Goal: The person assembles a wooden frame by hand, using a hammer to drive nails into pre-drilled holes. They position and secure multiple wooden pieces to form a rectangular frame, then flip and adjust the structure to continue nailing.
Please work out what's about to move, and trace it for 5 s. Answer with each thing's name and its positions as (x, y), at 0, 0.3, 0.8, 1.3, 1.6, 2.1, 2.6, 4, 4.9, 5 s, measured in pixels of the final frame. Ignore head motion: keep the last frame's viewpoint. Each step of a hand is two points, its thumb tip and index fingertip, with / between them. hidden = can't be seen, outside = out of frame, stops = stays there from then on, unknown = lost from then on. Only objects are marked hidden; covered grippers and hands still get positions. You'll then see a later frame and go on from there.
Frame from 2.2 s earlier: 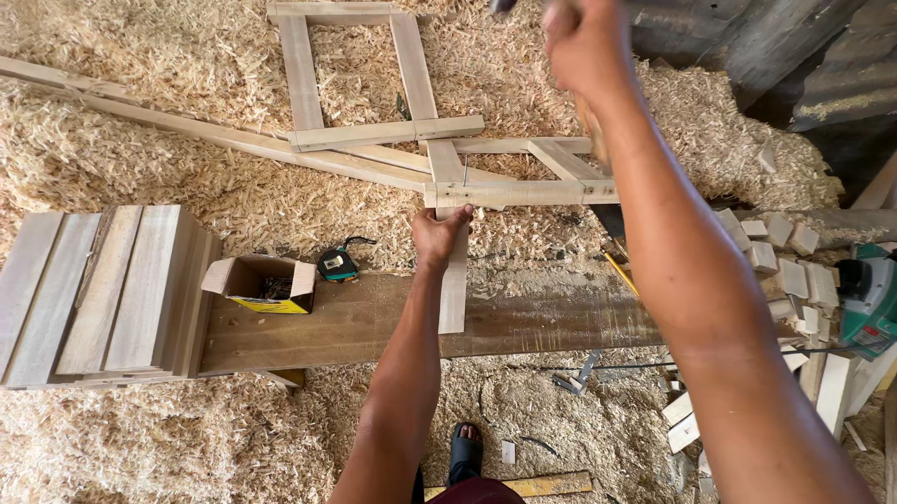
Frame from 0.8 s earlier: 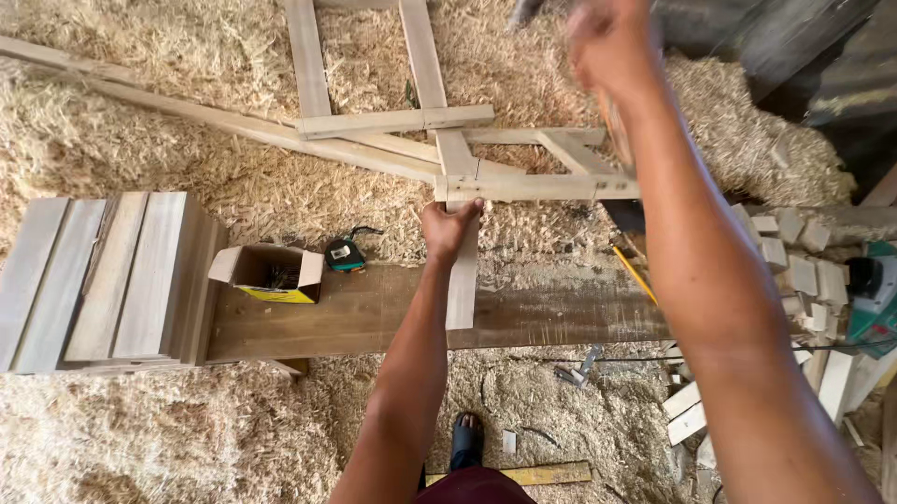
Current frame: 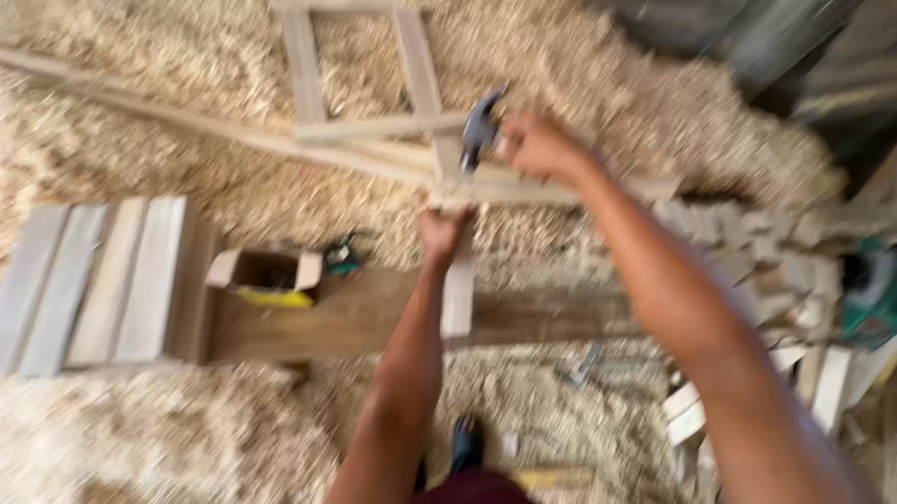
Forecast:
claw hammer: (493, 137) (580, 136) (574, 86) (537, 65) (501, 127) (535, 71) (487, 148) (536, 53) (484, 142) (484, 119)
left hand: (477, 208)/(462, 201) (473, 204)/(449, 207) (478, 201)/(463, 201) (476, 207)/(457, 202) (478, 213)/(466, 207) (474, 211)/(479, 209) (476, 210)/(468, 203) (473, 212)/(433, 207) (479, 226)/(456, 216) (476, 228)/(441, 210)
right hand: (502, 150)/(497, 140) (541, 72)/(536, 62) (569, 27)/(569, 28) (544, 73)/(541, 62) (522, 158)/(499, 115) (531, 98)/(534, 95) (498, 164)/(490, 151) (532, 81)/(529, 56) (493, 156)/(484, 125) (494, 123)/(485, 93)

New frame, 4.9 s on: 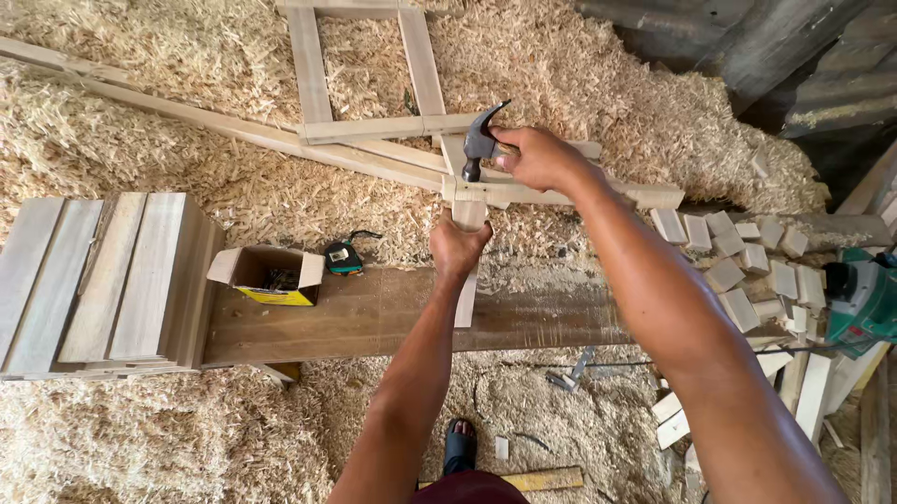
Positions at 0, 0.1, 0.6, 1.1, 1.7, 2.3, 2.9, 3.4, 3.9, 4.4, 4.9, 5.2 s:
claw hammer: (493, 146) (494, 123) (482, 143) (484, 149) (484, 182) (504, 230) (454, 321) (453, 295) (451, 270) (524, 164) (496, 153) (502, 115)
wooden frame with leg: (530, 193) (529, 189) (532, 192) (532, 192) (565, 189) (541, 186) (550, 189) (551, 189) (556, 187) (523, 191) (518, 192) (534, 185)
left hand: (483, 229)/(460, 218) (481, 230)/(445, 211) (486, 227)/(468, 223) (492, 226)/(451, 208) (482, 268)/(458, 253) (454, 144)/(451, 130) (537, 185)/(517, 183) (541, 187)/(519, 189) (522, 173)/(517, 168) (497, 227)/(497, 212) (492, 218)/(490, 194) (490, 213)/(486, 195)
right hand: (502, 159)/(494, 129) (505, 127)/(497, 97) (496, 161)/(491, 137) (491, 169)/(487, 139) (461, 201)/(451, 180) (519, 254)/(506, 241) (375, 318)/(370, 294) (394, 295)/(389, 279) (449, 301)/(459, 287) (535, 186)/(525, 150) (502, 157)/(481, 127) (506, 129)/(497, 101)

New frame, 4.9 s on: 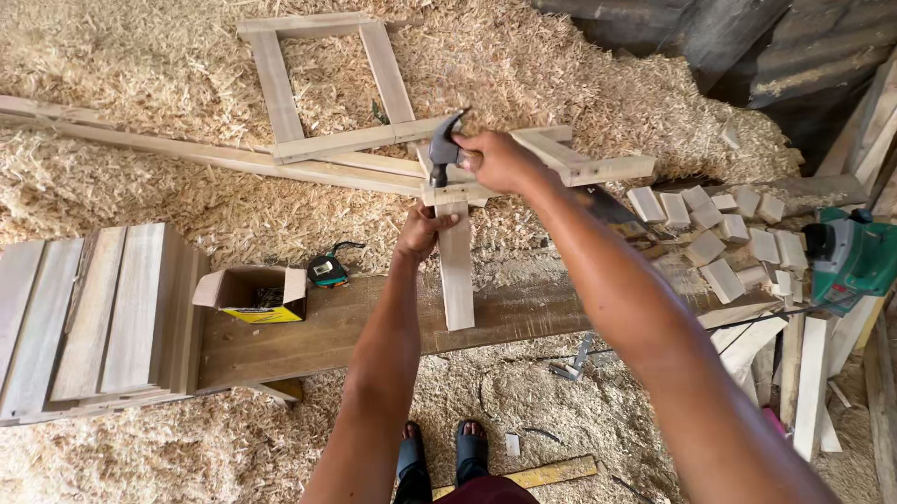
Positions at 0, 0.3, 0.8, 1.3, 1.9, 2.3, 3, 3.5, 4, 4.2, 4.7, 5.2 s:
claw hammer: (457, 151) (458, 113) (448, 166) (362, 271) (322, 301) (328, 301) (355, 294) (497, 289) (564, 294) (564, 298) (566, 276) (559, 305)
wooden frame with leg: (491, 188) (505, 179) (524, 180) (513, 180) stops
left hand: (462, 215)/(459, 192) (460, 209)/(456, 193) (452, 220)/(448, 209) (261, 278)/(257, 276) (280, 304)/(281, 312) (286, 289)/(280, 287) (286, 266)/(281, 262) (457, 233)/(451, 238) (560, 251)/(547, 256) (548, 267)/(537, 271) (545, 267)/(534, 269) (543, 225)/(540, 224)
right hand: (463, 154)/(440, 127) (462, 127)/(450, 101) (445, 183)/(450, 173) (328, 271)/(330, 262) (284, 294)/(290, 284) (295, 293)/(304, 280) (327, 280)/(332, 276) (494, 269)/(496, 264) (573, 266)/(571, 265) (568, 266)/(565, 269) (565, 275)/(571, 272) (547, 227)/(548, 219)

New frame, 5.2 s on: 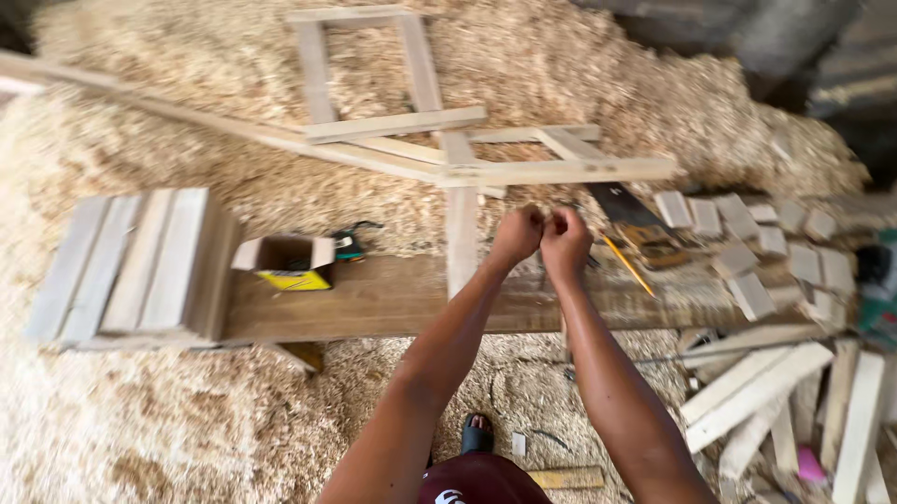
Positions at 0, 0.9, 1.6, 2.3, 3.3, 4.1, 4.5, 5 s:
claw hammer: (568, 315) (568, 315) (568, 315) (568, 315) (568, 315) (623, 255) (668, 259) (786, 247)
short wooden plank: (175, 258) (180, 234) (180, 236) (345, 148) (573, 225) (590, 219) (596, 230) (596, 237)
left hand: (545, 215)/(544, 215) (167, 253)/(152, 250) (125, 260)/(128, 253) (323, 126)/(302, 115) (606, 204)/(591, 202) (613, 196)/(602, 191) (623, 204)/(608, 189) (617, 211)/(603, 193)
right hand: (549, 217)/(551, 210) (158, 258)/(158, 254) (134, 268)/(140, 273) (334, 183)/(340, 175) (586, 271)/(592, 249) (604, 264)/(617, 246) (628, 276)/(645, 256) (637, 192)/(630, 179)

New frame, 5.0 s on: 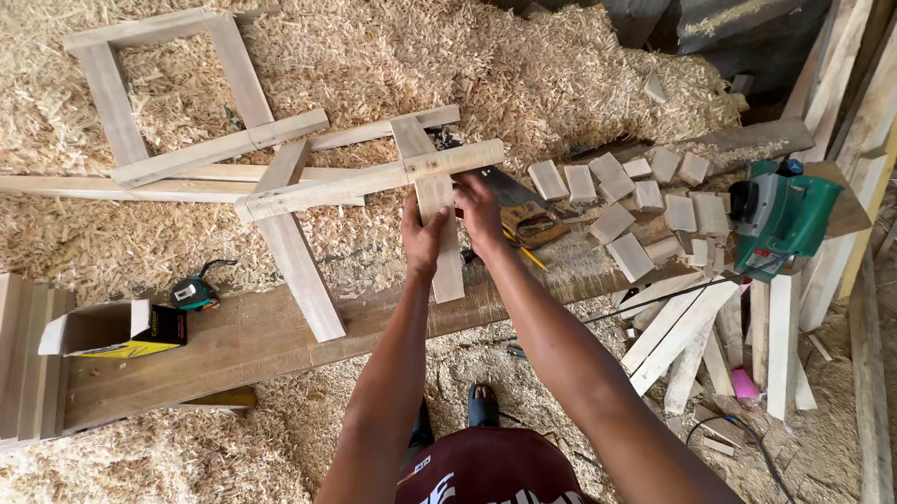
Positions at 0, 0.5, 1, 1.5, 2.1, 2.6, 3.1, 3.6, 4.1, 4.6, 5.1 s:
wooden frame with leg: (348, 183) (348, 183) (348, 183) (343, 185) (343, 183) (344, 182) (345, 183) (334, 189) stops
left hand: (445, 210)/(431, 192) (425, 185)/(423, 177) (423, 176)/(424, 181) (419, 179)/(420, 178) (416, 177)/(417, 173) (407, 191)/(409, 188) (409, 261)/(406, 267) (406, 174)/(404, 172) (400, 132)/(399, 133) stops
right hand: (453, 189)/(448, 175) (433, 180)/(430, 171) (432, 174)/(427, 169) (426, 175)/(421, 138) (439, 178)/(413, 159) (435, 176)/(411, 154) (436, 176)/(410, 150) (437, 175)/(413, 150) (439, 177)/(416, 153) (433, 171)/(430, 154) (479, 259)/(491, 251)

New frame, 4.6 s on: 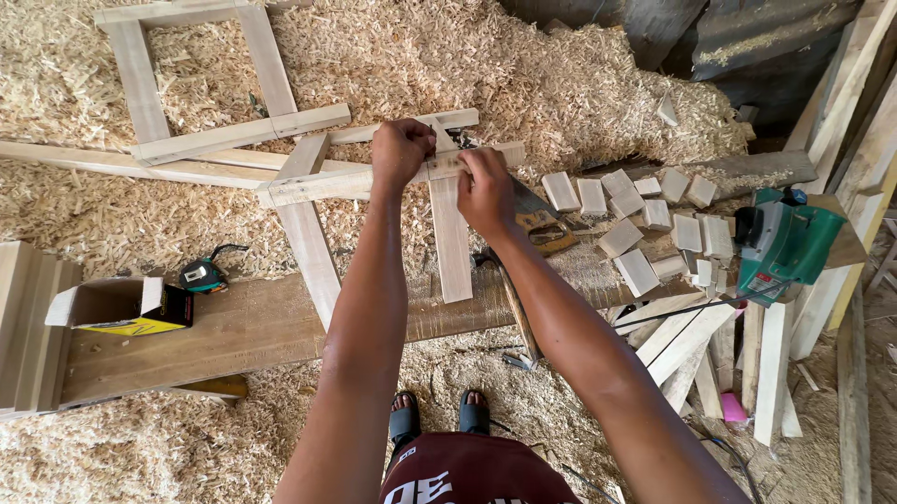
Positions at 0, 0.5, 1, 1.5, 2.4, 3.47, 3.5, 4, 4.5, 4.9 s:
claw hammer: (513, 300) (500, 266) (509, 266) (488, 124) (486, 75) (460, 42) (458, 57) (474, 99) (485, 123) (484, 113)
short wooden plank: (450, 239) (450, 239) (450, 239) (450, 239) (450, 239) (450, 239) (450, 239) (450, 239) (476, 285) (472, 264)
left hand: (431, 138)/(429, 134) (430, 138)/(428, 134) (430, 140)/(428, 135) (430, 140)/(429, 136) (439, 149)/(437, 144) (437, 155)/(434, 150) (437, 155)/(434, 151) (424, 185)/(424, 183) (482, 241)/(431, 234) (465, 204)/(435, 197)
right hand: (462, 171)/(461, 155) (493, 262)/(506, 255) (504, 280)/(511, 271) (495, 146)/(494, 124) (496, 89)/(485, 57) (470, 83)/(455, 63) (470, 91)/(454, 75) (472, 112)/(468, 87) (482, 135)/(479, 112) (482, 127)/(477, 106)

